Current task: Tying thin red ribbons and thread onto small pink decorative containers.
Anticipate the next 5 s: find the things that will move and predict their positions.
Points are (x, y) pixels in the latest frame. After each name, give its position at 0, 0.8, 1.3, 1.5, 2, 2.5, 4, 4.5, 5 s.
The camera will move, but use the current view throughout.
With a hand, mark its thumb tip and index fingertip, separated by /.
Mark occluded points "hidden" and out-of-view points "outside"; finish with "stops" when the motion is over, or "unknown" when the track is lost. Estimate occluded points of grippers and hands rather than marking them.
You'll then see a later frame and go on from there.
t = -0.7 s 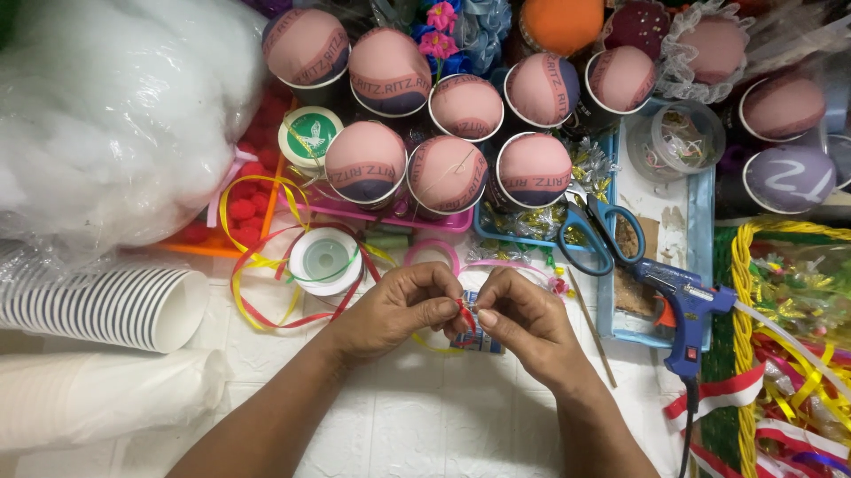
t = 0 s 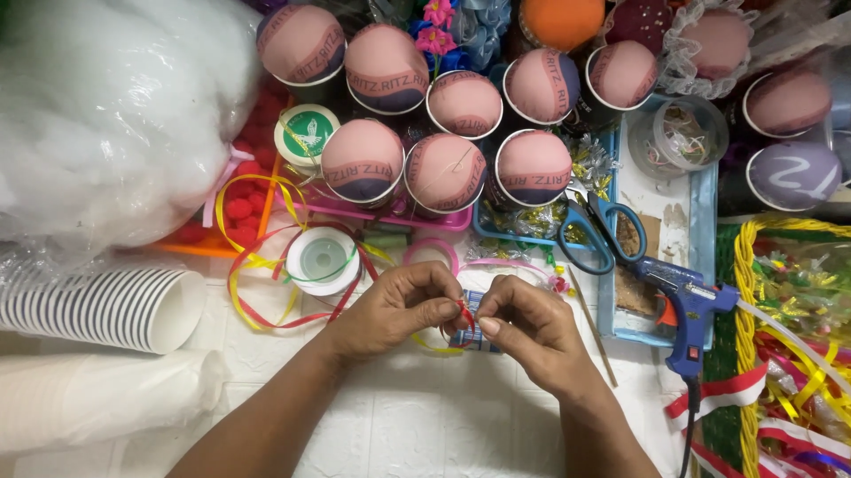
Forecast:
left hand: (455, 306)/(457, 309) (456, 306)/(459, 309) (456, 306)/(459, 309) (457, 308)/(458, 308) (458, 310)/(459, 310) (455, 307)/(457, 308) (469, 318)/(472, 315) (462, 307)/(468, 304) (464, 309)/(467, 307)
right hand: (482, 319)/(484, 325) (481, 316)/(483, 323) (480, 316)/(481, 323) (479, 317)/(481, 324) (480, 314)/(483, 321) (484, 321)/(487, 328) (483, 293)/(458, 271) (483, 288)/(460, 290) (492, 275)/(482, 283)

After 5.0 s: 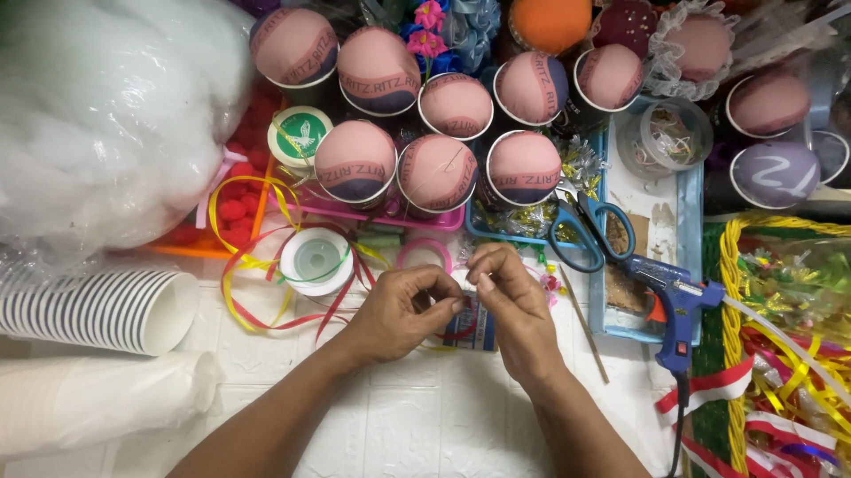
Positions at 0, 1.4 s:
small red ribbon bow: (467, 305) (448, 321)
left hand: (458, 307)/(461, 306) (438, 311)/(439, 311)
right hand: (486, 273)/(476, 282) (660, 249)/(657, 257)

